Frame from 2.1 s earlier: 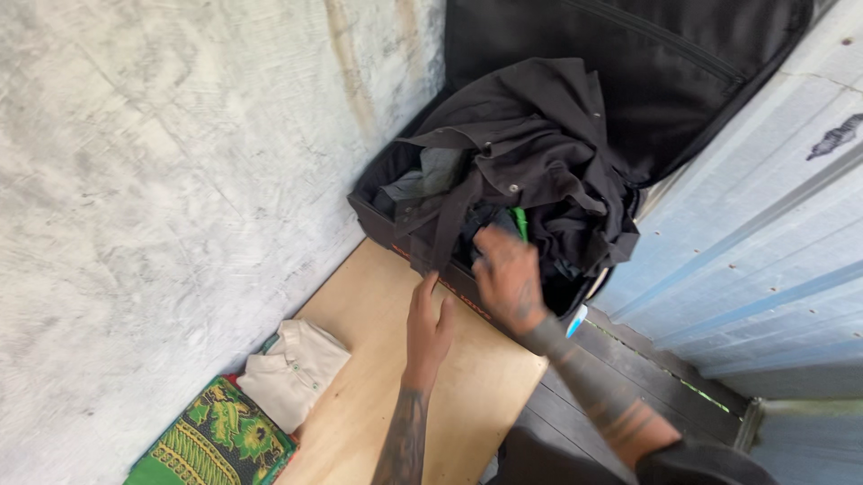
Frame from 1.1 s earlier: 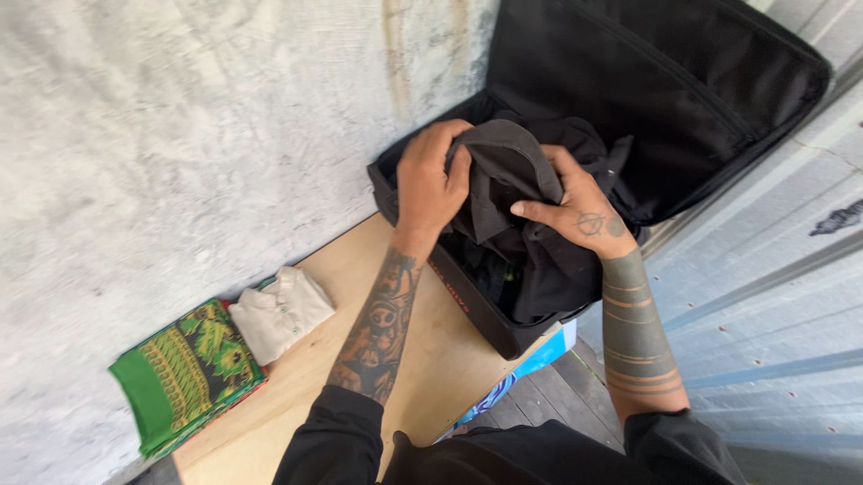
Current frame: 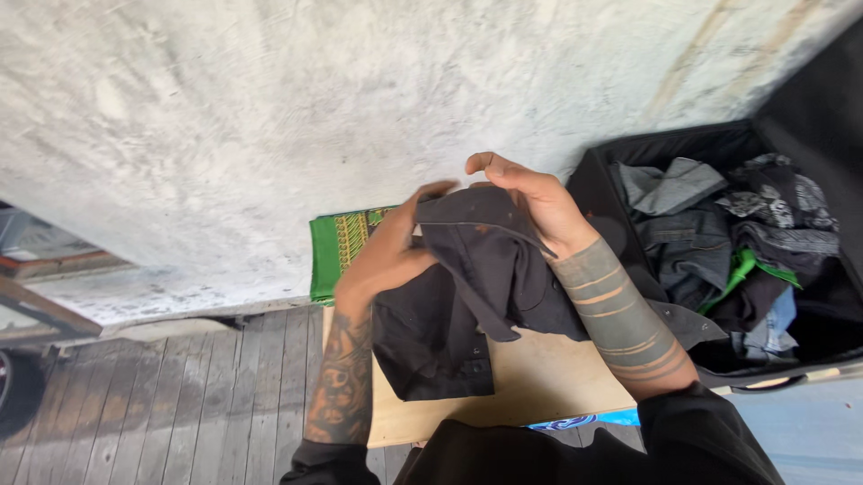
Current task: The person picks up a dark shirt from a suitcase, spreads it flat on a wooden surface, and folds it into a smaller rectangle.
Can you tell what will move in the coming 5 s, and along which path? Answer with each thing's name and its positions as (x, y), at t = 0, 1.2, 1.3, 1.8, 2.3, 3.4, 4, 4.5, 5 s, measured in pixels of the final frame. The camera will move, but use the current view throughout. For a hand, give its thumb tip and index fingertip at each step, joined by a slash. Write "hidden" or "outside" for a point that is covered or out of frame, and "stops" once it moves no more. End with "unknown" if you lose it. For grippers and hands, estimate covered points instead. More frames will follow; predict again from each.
dark button-up shirt: (472, 290) (439, 303) (441, 312) (439, 305) (445, 319) (561, 276) (564, 294) (476, 365) (482, 372)
left hand: (445, 239)/(443, 193) (425, 324)/(428, 241) (450, 294)/(443, 246) (425, 242)/(443, 244) (474, 277)/(471, 266) (386, 330)/(391, 320) (362, 295)/(357, 280) (446, 308)/(466, 294) (462, 320)/(467, 309)
right hand: (498, 173)/(477, 166) (486, 221)/(481, 215) (485, 227)/(478, 220) (491, 258)/(492, 218) (491, 260)/(482, 240) (705, 152)/(692, 134) (712, 203)/(695, 187) (506, 302)/(490, 290) (501, 312)/(488, 302)

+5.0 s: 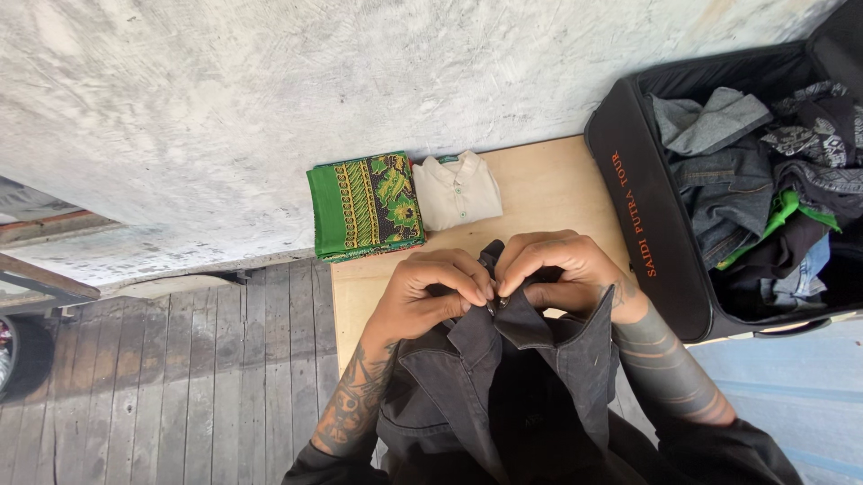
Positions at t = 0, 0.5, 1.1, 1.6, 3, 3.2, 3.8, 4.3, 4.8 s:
dark button-up shirt: (499, 375) (492, 364) (497, 360) (496, 361) (495, 332) (492, 317) (479, 306) (477, 310) (484, 303)
left hand: (475, 312)/(480, 300) (463, 312)/(467, 300) (478, 328)/(480, 315) (482, 336)/(481, 323) (422, 290)/(410, 274) (400, 283)/(403, 257) (375, 268)/(375, 249) (376, 264)/(375, 248) (383, 263)/(378, 246)
right hand: (520, 307)/(505, 294) (501, 307)/(486, 299) (510, 319)/(504, 308) (504, 333)/(504, 316) (551, 287)/(534, 273) (565, 264)/(546, 254) (568, 251)/(557, 232) (571, 249)/(570, 254) (573, 244)/(571, 228)

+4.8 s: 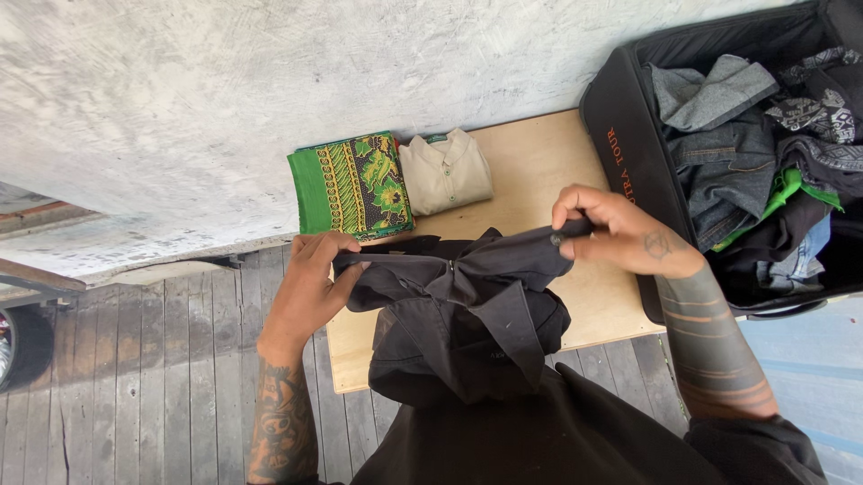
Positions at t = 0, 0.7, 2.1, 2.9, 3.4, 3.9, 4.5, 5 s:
dark button-up shirt: (465, 313) (468, 295) (473, 332) (471, 331) (471, 336) (476, 340) (469, 331) (470, 328)
left hand: (362, 268)/(356, 252) (371, 267)/(358, 253) (399, 277)/(386, 270) (451, 318)/(445, 304) (449, 333)/(454, 322) (460, 351)/(462, 338) (458, 363)/(456, 354) (477, 352)/(458, 338)
right hand: (560, 252)/(558, 234) (559, 206)/(555, 195) (559, 242)/(551, 243) (488, 312)/(477, 300) (489, 319)/(480, 313) (492, 335)/(482, 328) (486, 357)/(481, 345) (506, 344)/(490, 331)

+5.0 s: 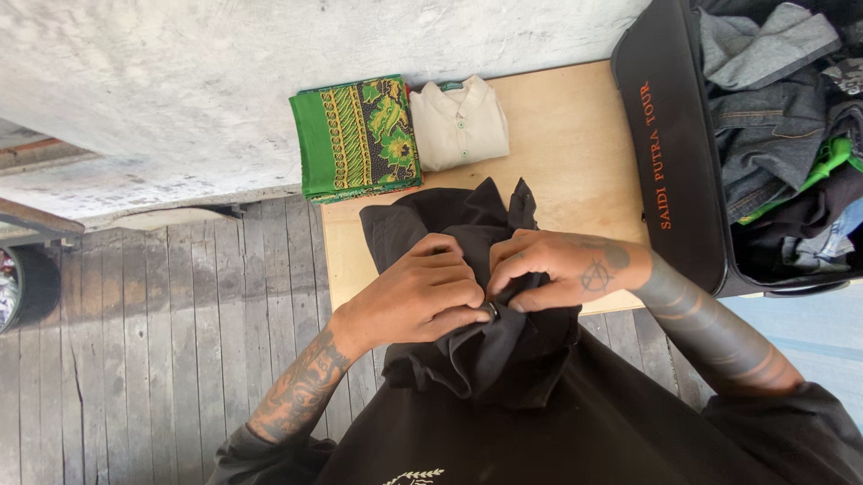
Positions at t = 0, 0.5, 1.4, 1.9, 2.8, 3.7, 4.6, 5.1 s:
dark button-up shirt: (479, 296) (483, 285) (472, 282) (479, 286) (490, 319) (491, 322) (488, 319) (491, 299)
left hand: (486, 323)/(466, 308) (467, 280)/(448, 268) (369, 245)/(361, 233) (331, 212)/(321, 200) (458, 291)/(457, 284) (474, 326)/(475, 312) (470, 335)/(468, 314) (481, 335)/(470, 330)
right hand: (516, 314)/(500, 300) (530, 243)/(529, 232) (537, 224)/(526, 199) (571, 216)/(569, 201) (505, 298)/(490, 286) (505, 308)/(499, 294) (501, 325)/(501, 308) (511, 341)/(513, 323)

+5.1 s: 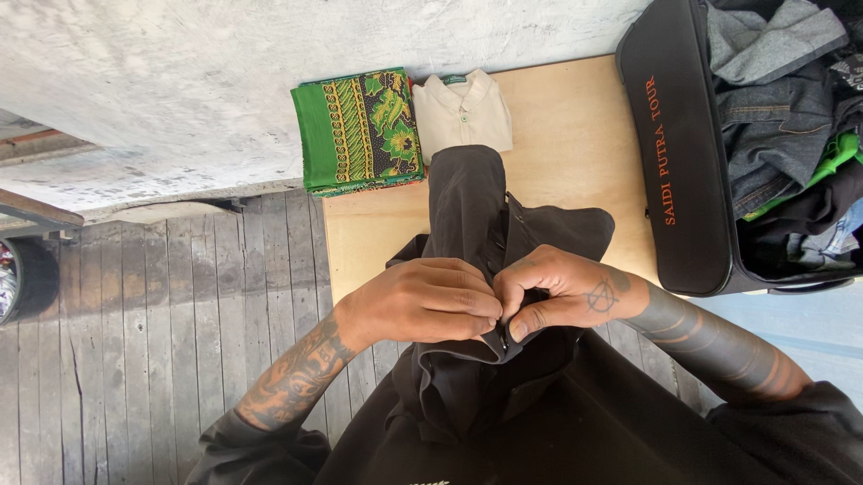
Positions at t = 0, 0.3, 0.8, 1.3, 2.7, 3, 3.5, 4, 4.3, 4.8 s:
dark button-up shirt: (496, 296) (490, 291) (504, 272) (498, 272) (494, 291) (491, 279) (490, 280) (499, 277) (505, 273) (515, 263)
left hand: (486, 332)/(475, 327) (488, 334)/(476, 330) (490, 334)/(486, 336) (490, 353)/(486, 349) (452, 233)/(439, 207) (408, 205)/(404, 184) (374, 198)/(373, 182) (369, 199)/(369, 189) (384, 193)/(388, 181) (416, 193)/(422, 186)
right hand: (515, 339)/(517, 321) (519, 344)/(516, 328) (535, 355)/(521, 341) (527, 367)/(517, 353) (595, 258)/(582, 230) (609, 221)/(592, 181) (579, 217)/(586, 194) (589, 197)/(580, 206) (583, 230)/(583, 198) (607, 189)/(606, 166)

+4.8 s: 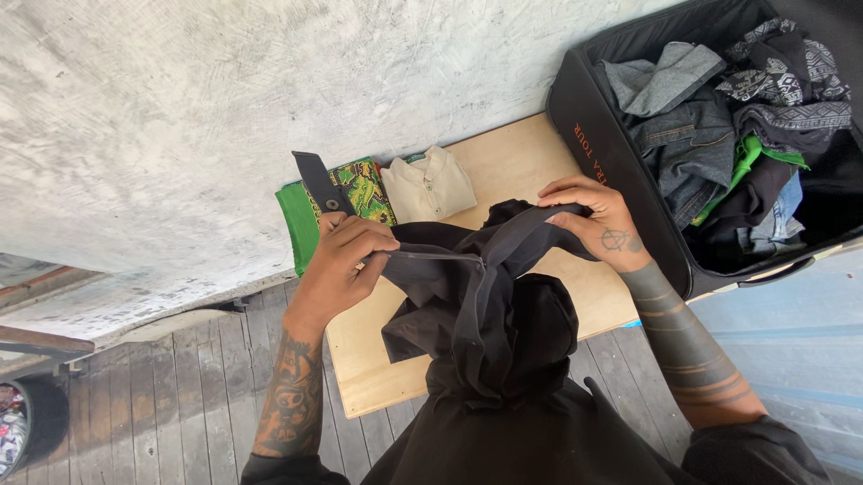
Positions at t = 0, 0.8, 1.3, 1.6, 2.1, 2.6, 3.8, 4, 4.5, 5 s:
dark button-up shirt: (485, 299) (473, 304) (472, 297) (475, 295) (483, 282) (474, 275) (475, 277) (473, 278) (477, 272) (465, 263)
left hand: (388, 256)/(390, 249) (438, 293)/(437, 286) (445, 310)/(444, 300) (452, 315)/(453, 306) (462, 319)/(464, 305) (460, 336)/(463, 323) (484, 378)/(490, 370) (486, 375)/(492, 374) (497, 352)/(494, 330) (475, 326)/(461, 304)
right hand: (549, 222)/(542, 204) (471, 283)/(456, 272) (479, 296)/(462, 289) (483, 301)/(467, 295) (487, 311)/(476, 298) (483, 332)/(476, 316) (515, 385)/(508, 365) (517, 386)/(512, 369) (530, 352)/(512, 326) (497, 316)/(479, 300)

